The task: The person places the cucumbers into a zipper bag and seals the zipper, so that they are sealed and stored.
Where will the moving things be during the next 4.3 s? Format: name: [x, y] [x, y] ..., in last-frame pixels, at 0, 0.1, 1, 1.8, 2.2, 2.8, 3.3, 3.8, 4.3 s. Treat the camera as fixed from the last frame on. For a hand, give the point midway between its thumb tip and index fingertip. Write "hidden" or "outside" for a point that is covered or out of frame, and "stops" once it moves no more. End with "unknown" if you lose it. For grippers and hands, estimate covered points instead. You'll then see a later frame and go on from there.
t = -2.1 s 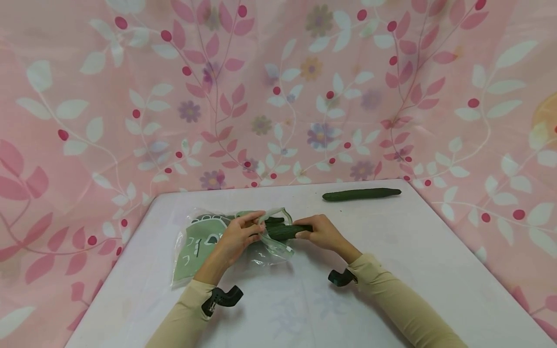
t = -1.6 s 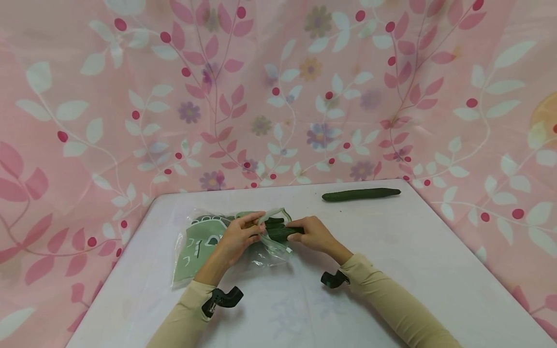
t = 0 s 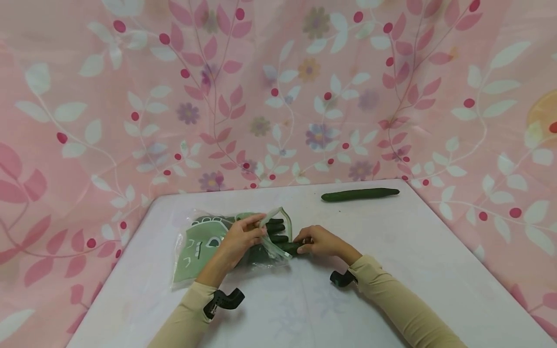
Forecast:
dark green cucumber: [264, 251] [263, 251] [252, 252] [247, 252] stops
right hand: [294, 249] [292, 246] [277, 244] [274, 247] [278, 246] [288, 240] [323, 209] [355, 186] [377, 190]

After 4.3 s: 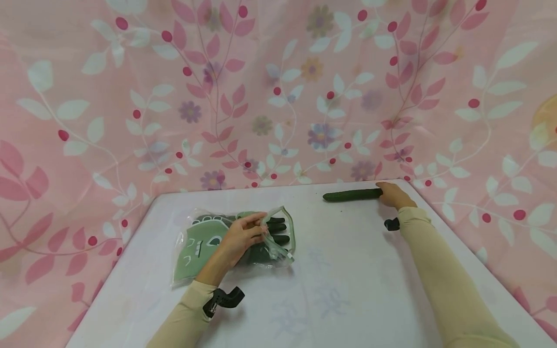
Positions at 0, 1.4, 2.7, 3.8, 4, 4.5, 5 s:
dark green cucumber: [362, 194] [359, 203] [337, 202] [317, 217] [311, 219] [295, 221] [283, 220]
right hand: [379, 191] [383, 206] [364, 207] [345, 219] [338, 220] [322, 223] [310, 222]

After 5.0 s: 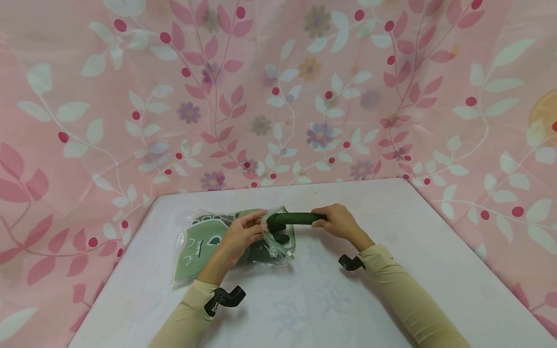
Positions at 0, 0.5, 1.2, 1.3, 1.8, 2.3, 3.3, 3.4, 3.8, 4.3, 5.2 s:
dark green cucumber: [282, 219] [275, 221] [270, 222] [270, 222] [270, 222] [270, 221] [271, 221] [271, 221] [265, 223] [259, 224] [251, 225]
right hand: [310, 221] [302, 222] [293, 221] [292, 221] [292, 223] [294, 221] [298, 224] [297, 224] [289, 222] [279, 220] [273, 220]

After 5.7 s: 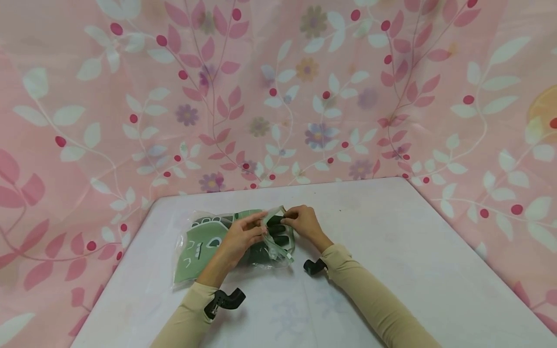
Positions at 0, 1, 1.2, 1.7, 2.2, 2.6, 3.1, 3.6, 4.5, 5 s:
left hand: [265, 221] [265, 221] [264, 221] [265, 222] [269, 226] [275, 233] [285, 245] [288, 250] [294, 280] [289, 276]
right hand: [279, 220] [287, 216] [288, 212] [278, 207] [283, 203] [285, 203] [287, 203] [288, 208] [300, 244] [301, 267]

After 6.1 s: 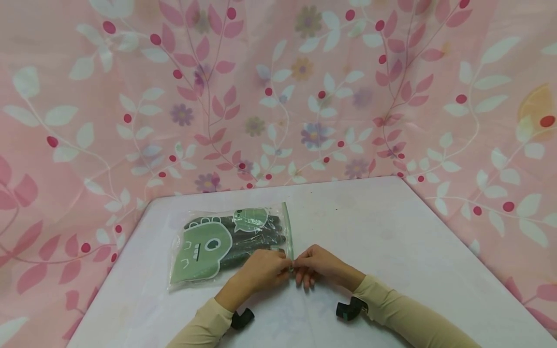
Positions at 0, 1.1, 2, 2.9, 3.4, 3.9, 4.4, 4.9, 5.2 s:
right hand: [290, 272] [291, 268] [290, 258] [288, 249] [287, 244] [288, 239] [286, 235] [286, 232] [285, 229]

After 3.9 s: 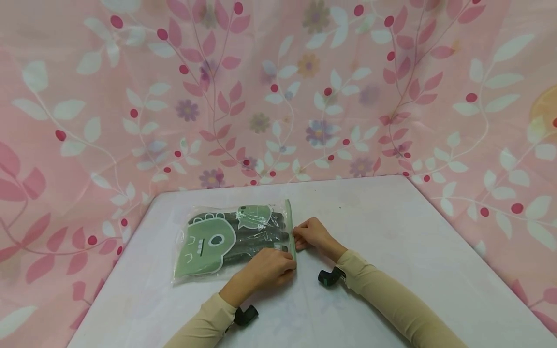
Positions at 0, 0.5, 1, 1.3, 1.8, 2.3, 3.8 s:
right hand: [291, 237] [289, 232] [289, 229] [289, 226] [288, 221] [287, 217] [285, 204]

